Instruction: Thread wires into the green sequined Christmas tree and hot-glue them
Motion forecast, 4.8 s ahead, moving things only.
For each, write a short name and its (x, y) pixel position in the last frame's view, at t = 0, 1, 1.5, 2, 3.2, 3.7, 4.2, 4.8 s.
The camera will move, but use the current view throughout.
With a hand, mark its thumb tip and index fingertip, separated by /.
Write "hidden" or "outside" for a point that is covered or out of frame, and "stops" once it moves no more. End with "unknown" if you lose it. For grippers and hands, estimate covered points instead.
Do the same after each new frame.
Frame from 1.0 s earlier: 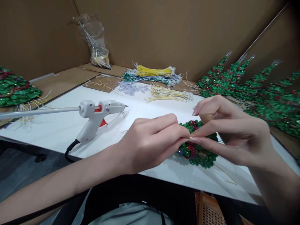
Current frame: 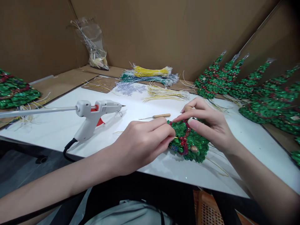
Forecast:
green sequined Christmas tree: (182, 139) (189, 140) (185, 139) (184, 139) (188, 138) (189, 139) (185, 138) (185, 137)
thin yellow wire: (174, 137) (129, 127) (121, 136) (127, 134) hidden (122, 130) (118, 132) (117, 132)
left hand: (171, 137)/(170, 140) (181, 137)/(171, 146) (169, 136)/(170, 141) (176, 140)/(171, 148) (166, 144)/(189, 140) (170, 138)/(183, 142) (171, 138)/(182, 142) (169, 137)/(184, 142)
right hand: (188, 122)/(176, 122) (186, 125)/(177, 125) (187, 124)/(177, 125) (187, 125)/(176, 125) (221, 106)/(213, 120) (212, 149)/(201, 153) (214, 146)/(202, 149) (207, 148)/(192, 149)

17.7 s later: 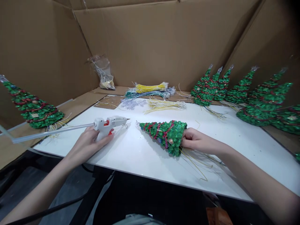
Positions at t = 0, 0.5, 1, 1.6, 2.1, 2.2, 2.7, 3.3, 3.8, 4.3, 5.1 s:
white hot glue gun: (106, 126) (110, 149) (129, 157) (132, 160) stops
left hand: (113, 135)/(108, 137) (117, 160)/(124, 154) (131, 161)/(130, 165) (132, 161)/(132, 166) (130, 163)/(130, 167) (130, 163)/(130, 168) (130, 164)/(130, 169) stops

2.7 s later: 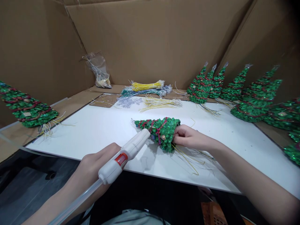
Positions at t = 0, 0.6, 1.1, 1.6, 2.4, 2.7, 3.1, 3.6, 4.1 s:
white hot glue gun: (123, 157) (123, 159) (123, 159) (124, 158) (122, 158) (122, 160) (121, 156) (121, 160) (103, 138)
left hand: (123, 161)/(122, 166) (122, 162)/(121, 166) (123, 161)/(121, 167) (124, 160)/(123, 167) (124, 161)/(122, 165) (123, 163)/(120, 167) (123, 159)/(121, 164) (123, 162)/(122, 166) (109, 148)/(110, 147)

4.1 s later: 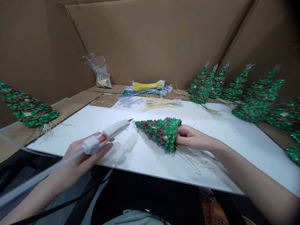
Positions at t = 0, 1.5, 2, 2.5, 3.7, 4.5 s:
white hot glue gun: (104, 139) (97, 128) stops
left hand: (110, 149)/(112, 147) (92, 154)/(100, 155) (157, 120)/(166, 112) (160, 124)/(169, 118) (161, 128)/(168, 118) (161, 127)/(168, 118)
right hand: (174, 143)/(176, 146) (167, 140)/(167, 142) unknown

